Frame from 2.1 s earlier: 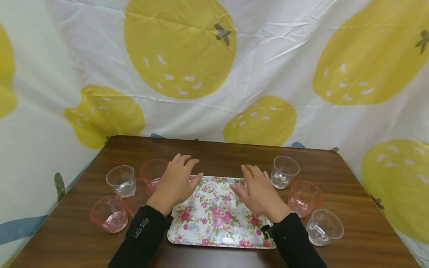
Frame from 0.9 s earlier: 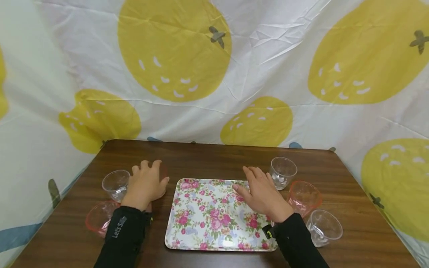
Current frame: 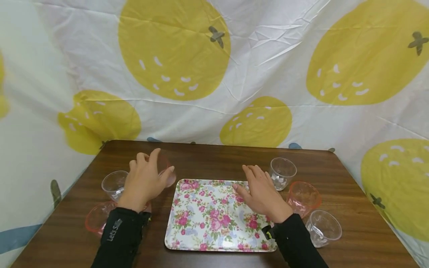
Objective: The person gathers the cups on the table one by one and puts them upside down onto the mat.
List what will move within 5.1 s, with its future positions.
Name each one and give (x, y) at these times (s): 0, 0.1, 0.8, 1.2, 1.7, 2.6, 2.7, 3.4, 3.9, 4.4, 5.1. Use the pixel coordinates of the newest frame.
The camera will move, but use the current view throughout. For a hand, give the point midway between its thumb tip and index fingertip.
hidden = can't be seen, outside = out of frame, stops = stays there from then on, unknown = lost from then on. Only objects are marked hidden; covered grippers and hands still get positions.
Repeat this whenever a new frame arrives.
pink translucent cup: (163, 172) (166, 170) (179, 168) (190, 171) (197, 173) (209, 176) (209, 177) (212, 177) (214, 176) (221, 172) (242, 167)
left hand: (166, 156) (169, 155) (177, 154) (184, 155) (188, 156) (197, 158) stops
right hand: (234, 173) (234, 172) (232, 167) (229, 167) (227, 167) (222, 170) (222, 170) (222, 171) (224, 170) (231, 166) (250, 160)

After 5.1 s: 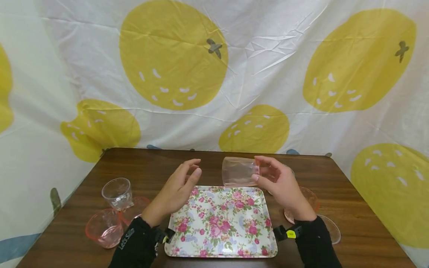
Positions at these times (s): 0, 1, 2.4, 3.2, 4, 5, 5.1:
pink translucent cup: (241, 172) (253, 184) (250, 198) stops
right hand: (248, 165) (250, 173) (243, 183) (250, 175) (273, 173) (265, 164) (265, 165)

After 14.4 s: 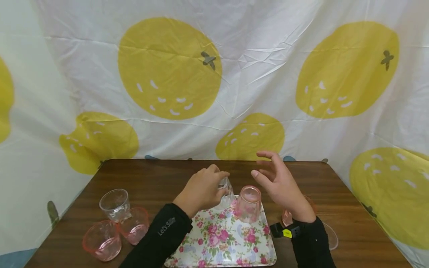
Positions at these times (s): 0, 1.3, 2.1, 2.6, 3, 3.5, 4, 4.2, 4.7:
clear cup: (223, 192) (226, 200) (227, 202) (225, 202) stops
left hand: (225, 179) (228, 185) (230, 188) (229, 190) (229, 189) (229, 190) (229, 186) (228, 183) (222, 179)
right hand: (249, 161) (250, 162) (249, 162) (248, 163) (248, 163) (249, 163) (261, 169) (265, 174) (273, 185)

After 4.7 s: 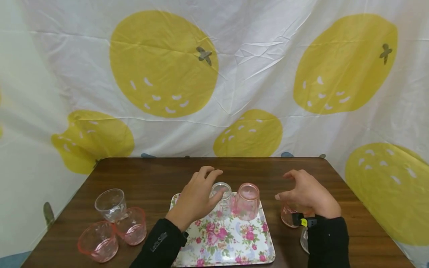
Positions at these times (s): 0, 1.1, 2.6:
pink translucent cup: (293, 211) (293, 206) (292, 187)
left hand: (220, 177) (208, 175) (204, 176)
right hand: (271, 183) (278, 194) (283, 177)

